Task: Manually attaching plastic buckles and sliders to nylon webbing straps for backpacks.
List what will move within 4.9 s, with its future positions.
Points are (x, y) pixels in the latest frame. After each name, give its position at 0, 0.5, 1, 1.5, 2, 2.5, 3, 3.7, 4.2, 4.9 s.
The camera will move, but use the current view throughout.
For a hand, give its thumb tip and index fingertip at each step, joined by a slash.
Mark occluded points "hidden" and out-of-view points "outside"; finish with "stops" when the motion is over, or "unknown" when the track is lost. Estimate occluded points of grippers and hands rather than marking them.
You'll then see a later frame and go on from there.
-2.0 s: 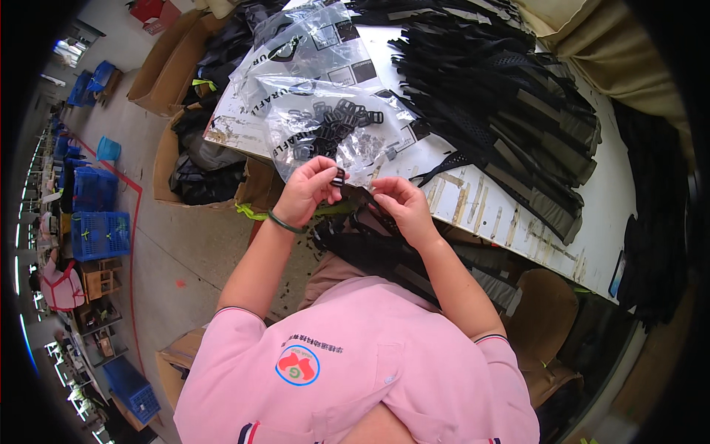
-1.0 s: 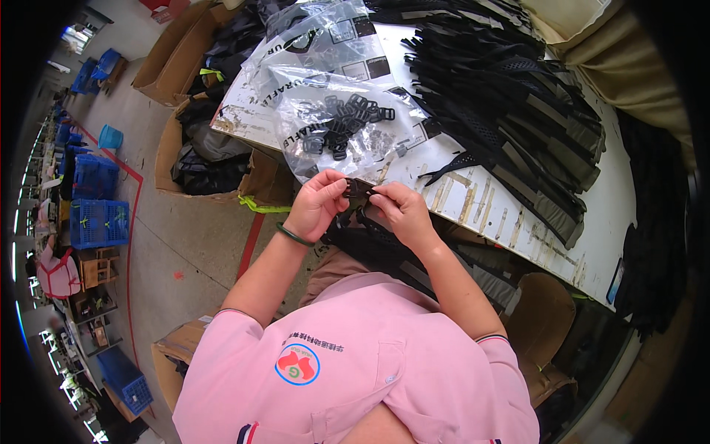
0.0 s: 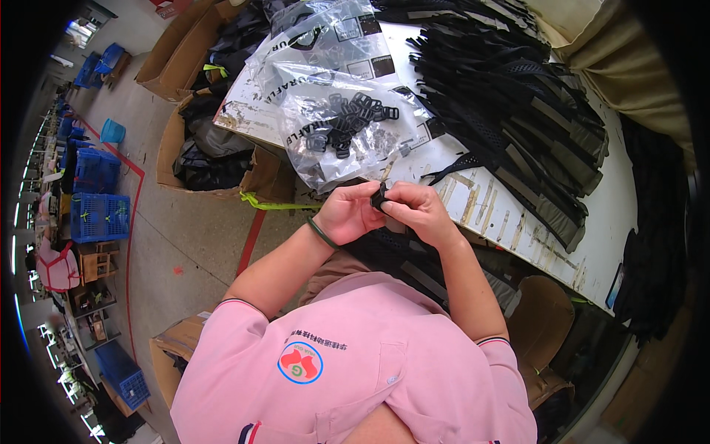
black and grey mesh strap: (395, 226) (402, 241) (397, 233) (394, 229) (393, 226) (393, 225) (398, 230) (413, 246) (411, 255) (442, 255)
black plastic buckle: (379, 196) (380, 205) (381, 207) (382, 199) (388, 200) (392, 199) (405, 206) (396, 228) (321, 228) hidden
left hand: (371, 183)/(385, 189) (378, 193)/(393, 199) (376, 196)/(386, 203) (373, 190)/(380, 197) (380, 186)/(378, 193) (392, 189)/(385, 188) (397, 211)/(395, 204) (398, 239)/(400, 225) (332, 233)/(323, 230) (449, 195)/(458, 196)
right hand: (388, 206)/(381, 207) (390, 220)/(385, 222) (390, 216)/(387, 219) (393, 210)/(391, 204) (394, 212)/(394, 200) (394, 217)/(400, 206) (398, 214)/(417, 208) (409, 208)/(408, 210) (452, 260)/(457, 258) (493, 184)/(500, 179)

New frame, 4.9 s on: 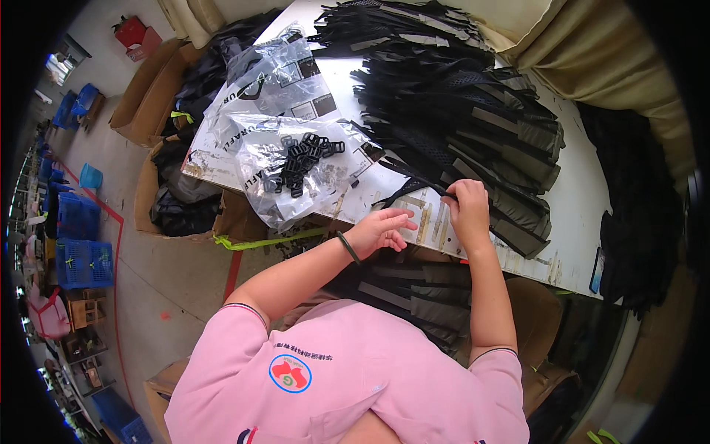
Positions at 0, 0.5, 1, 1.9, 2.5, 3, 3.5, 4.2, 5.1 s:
black and grey mesh strap: (460, 200) (450, 229) (446, 227) (449, 238) (449, 235) (451, 235) (454, 228) (456, 231) (402, 273)
black plastic buckle: (336, 148) (336, 148) (340, 148) (357, 206) (366, 210) (370, 200) (379, 207) (381, 217) hidden
left hand: (404, 218)/(414, 218) (369, 204)/(367, 198) (347, 162)/(341, 156) (351, 204)/(359, 193) (360, 206)/(373, 198) (361, 200)/(369, 194) (376, 203)/(371, 201) (378, 227)/(380, 220) (338, 239)/(336, 237)
right hand: (448, 201)/(453, 194) (441, 222)/(446, 223) (365, 202)/(364, 192) (378, 205)/(371, 207) (374, 219)/(374, 217) (380, 215)/(375, 207) (381, 219)/(393, 207) (394, 211)/(392, 203) (474, 188)/(476, 182)

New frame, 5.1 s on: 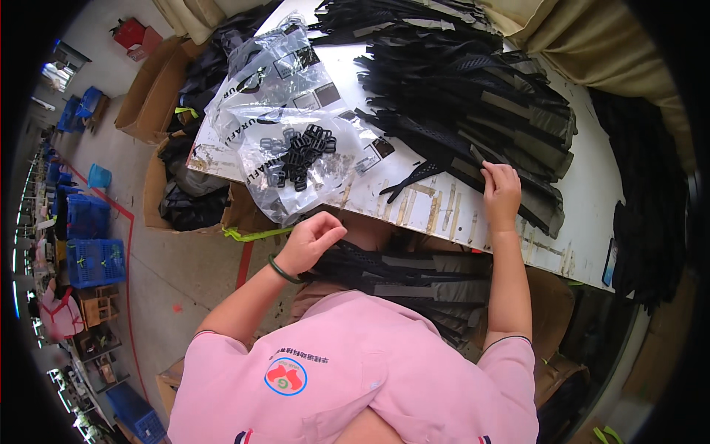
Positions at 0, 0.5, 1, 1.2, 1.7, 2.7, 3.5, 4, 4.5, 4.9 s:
black and grey mesh strap: (472, 159) (461, 215) (465, 228) (464, 225) (469, 230) (471, 229) (475, 232) (474, 227) (474, 227) (469, 240)
black plastic buckle: hidden hidden (299, 183) (304, 178) (342, 180) (375, 195) (382, 190) (390, 197) (390, 202) (381, 231)
left hand: (343, 230)/(341, 228) (371, 177)/(371, 174) (317, 191)/(307, 176) (314, 185)/(305, 171) (333, 177)/(340, 173) (369, 188)/(374, 181) (378, 185)/(379, 184) (387, 192)/(380, 189) (389, 215)/(390, 202) (383, 245)/(383, 230)
right hand: (482, 175)/(485, 169) (470, 233)/(472, 225) (382, 198)/(379, 191) (381, 198)/(377, 192) (380, 195)/(378, 194) (385, 204)/(386, 197) (391, 206)/(388, 198) (389, 206)/(404, 196) (402, 195)/(401, 193) (400, 202)/(397, 206)

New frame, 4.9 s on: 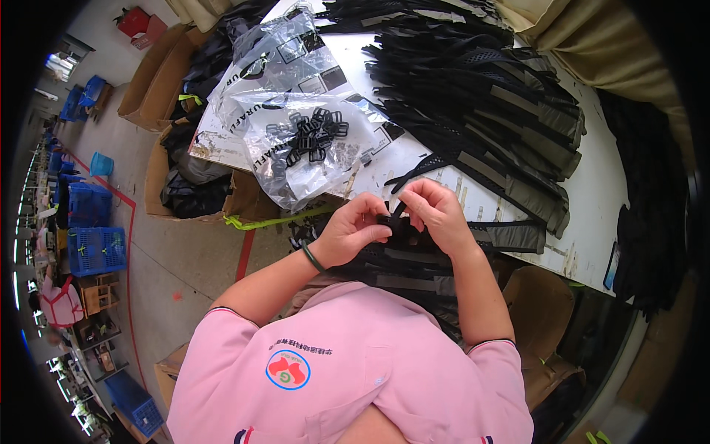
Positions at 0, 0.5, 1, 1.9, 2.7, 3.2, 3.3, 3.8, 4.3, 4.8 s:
black and grey mesh strap: (475, 235) (473, 243) (418, 256) hidden hidden hidden hidden hidden hidden hidden
black plastic buckle: (386, 223) (375, 233) hidden hidden hidden hidden hidden hidden hidden hidden
black and grey mesh strap: hidden hidden (482, 180) (463, 225) (468, 223) (475, 233) (475, 234) (477, 229) (479, 233) (480, 224)
black plastic buckle: hidden hidden hidden hidden (329, 157) (376, 182) (382, 185) (386, 190) (392, 195) (396, 193)
left hand: (387, 237)/(388, 222) (377, 251)/(379, 234) (335, 228)/(328, 218) (373, 185)/(364, 181) (332, 171)/(325, 156) (367, 175)/(377, 174) (368, 176)/(380, 178) (378, 181)/(391, 188) (382, 178)/(390, 188) (395, 178)/(387, 178)
right hand: (406, 194)/(403, 198) (413, 196)/(415, 195) (482, 185)/(487, 177) (379, 200)/(379, 182) (380, 193)/(380, 187) (401, 190)/(393, 187) (401, 191)/(393, 188) (399, 198)/(399, 192) (400, 200)/(399, 192) (398, 204)/(409, 190)

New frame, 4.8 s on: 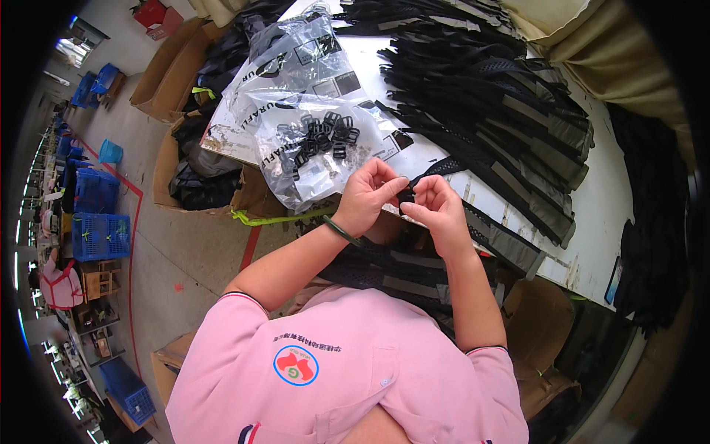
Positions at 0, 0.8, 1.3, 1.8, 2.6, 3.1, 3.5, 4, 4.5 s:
black and grey mesh strap: (486, 231) (489, 233) (403, 264) (420, 264) hidden hidden hidden hidden hidden
black plastic buckle: (405, 196) (411, 215) (305, 241) hidden hidden hidden hidden hidden hidden
black and grey mesh strap: hidden hidden (480, 161) (483, 205) (477, 232) (479, 238) (480, 244) (483, 242) (485, 236)
black plastic buckle: hidden hidden hidden hidden (337, 151) (339, 153) (389, 194) (396, 198) (400, 196)
left hand: (405, 182)/(396, 182) (406, 225)/(413, 218) (318, 250)/(310, 237) (434, 202)/(443, 177) (348, 159)/(336, 146) (346, 159)/(344, 150) (373, 182)/(386, 189) (388, 185)/(401, 195) (390, 192)/(401, 201)
right hand: (406, 207)/(417, 194) (419, 196)/(417, 199) (487, 171)/(495, 160) (486, 206)/(492, 200) (395, 197)/(394, 192) (396, 206)/(395, 200) (407, 206)/(398, 201) (406, 210)/(399, 208) (407, 207)/(408, 197)

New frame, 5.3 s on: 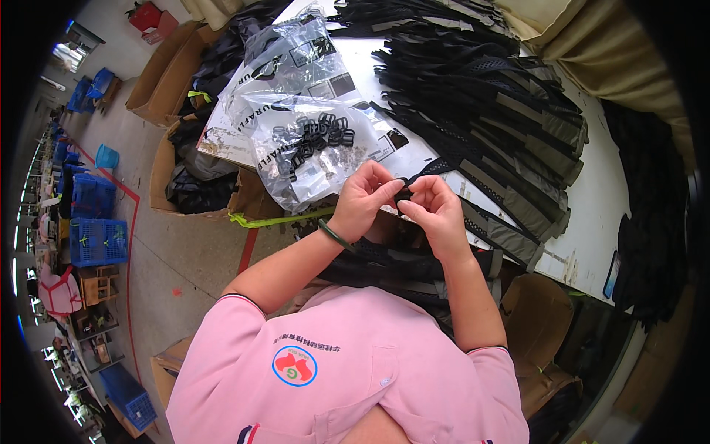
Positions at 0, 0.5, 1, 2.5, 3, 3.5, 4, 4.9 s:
black and grey mesh strap: (483, 223) (481, 223) (480, 220) (415, 271) (415, 271) hidden hidden hidden
black and grey mesh strap: hidden hidden hidden (464, 163) (472, 209) (469, 222) (471, 225) (481, 234)
black plastic buckle: hidden hidden hidden hidden (348, 137) (347, 137) (348, 140) (396, 196)
left hand: (398, 185)/(393, 184) (401, 204)/(400, 197) (404, 221)/(403, 200) (393, 212)/(401, 205) (386, 185)/(378, 181) (356, 143)/(347, 133) (361, 151)/(351, 140) (390, 184)/(393, 188)
right hand: (405, 203)/(412, 193) (412, 204)/(428, 194) (422, 198)/(425, 186) (461, 170)/(467, 163) (457, 203)/(461, 190) (387, 193)/(385, 186) (392, 195)/(392, 191) (406, 203)/(401, 203)

